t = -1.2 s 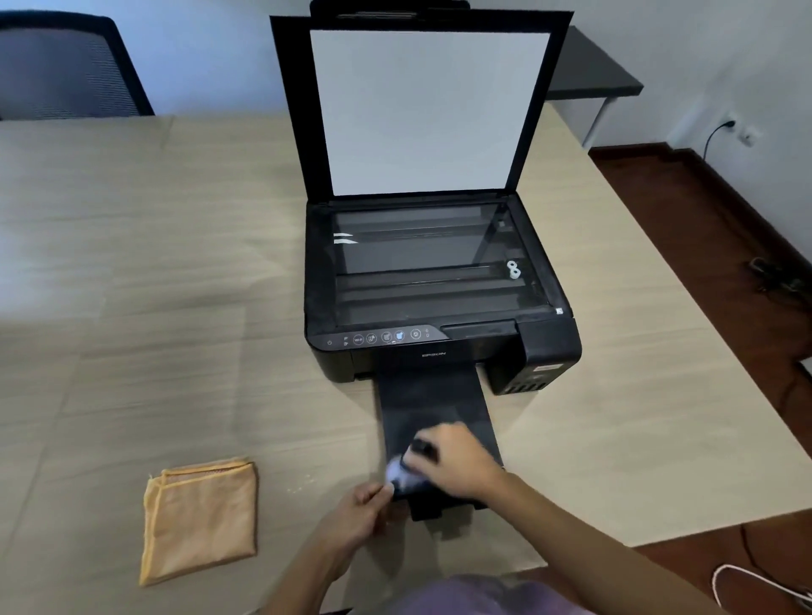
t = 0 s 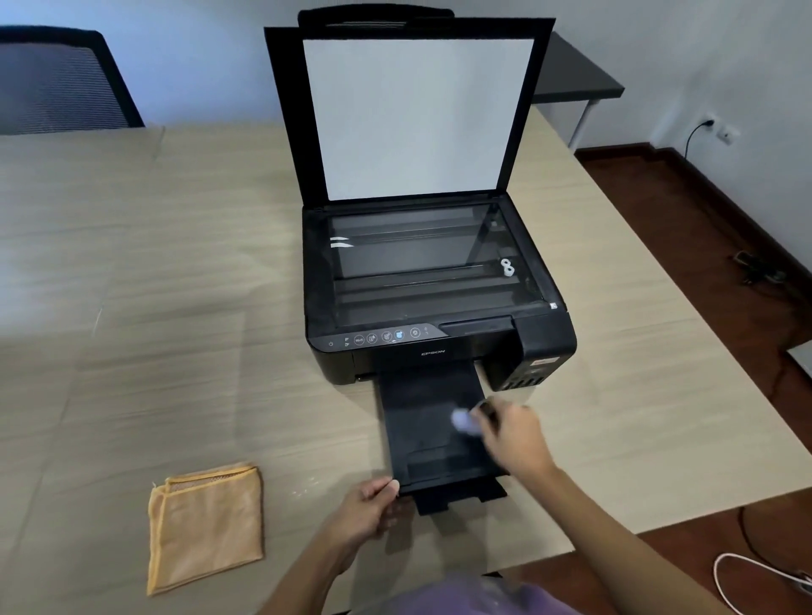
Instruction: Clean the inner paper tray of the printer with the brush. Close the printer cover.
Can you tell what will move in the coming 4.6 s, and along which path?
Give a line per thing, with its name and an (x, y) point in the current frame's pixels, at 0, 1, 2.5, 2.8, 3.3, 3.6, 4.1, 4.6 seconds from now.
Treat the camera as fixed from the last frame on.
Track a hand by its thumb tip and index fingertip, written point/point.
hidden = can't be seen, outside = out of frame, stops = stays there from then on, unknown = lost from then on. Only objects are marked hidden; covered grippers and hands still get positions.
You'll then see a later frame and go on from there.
black brush with pale bristles: (473, 418) (459, 449) (230, 436) stops
black printer cover with white underside: (412, 114) (412, 114) (412, 114) (412, 114) (420, 116) (427, 131) (434, 234) (429, 261)
left hand: (398, 486)/(408, 496) (394, 485)/(406, 492) (197, 374)/(182, 370) (207, 177)/(233, 197) outside/(265, 50) (283, 40)/(318, 74) (321, 285)/(332, 259) (338, 324)/(330, 299)
right hand: (475, 415)/(481, 420) (465, 443)/(470, 449) (283, 407)/(280, 403) (466, 160)/(456, 204) (551, 22)/(561, 34) (588, 28)/(538, 62) (585, 255)/(563, 242) (546, 294)/(539, 279)

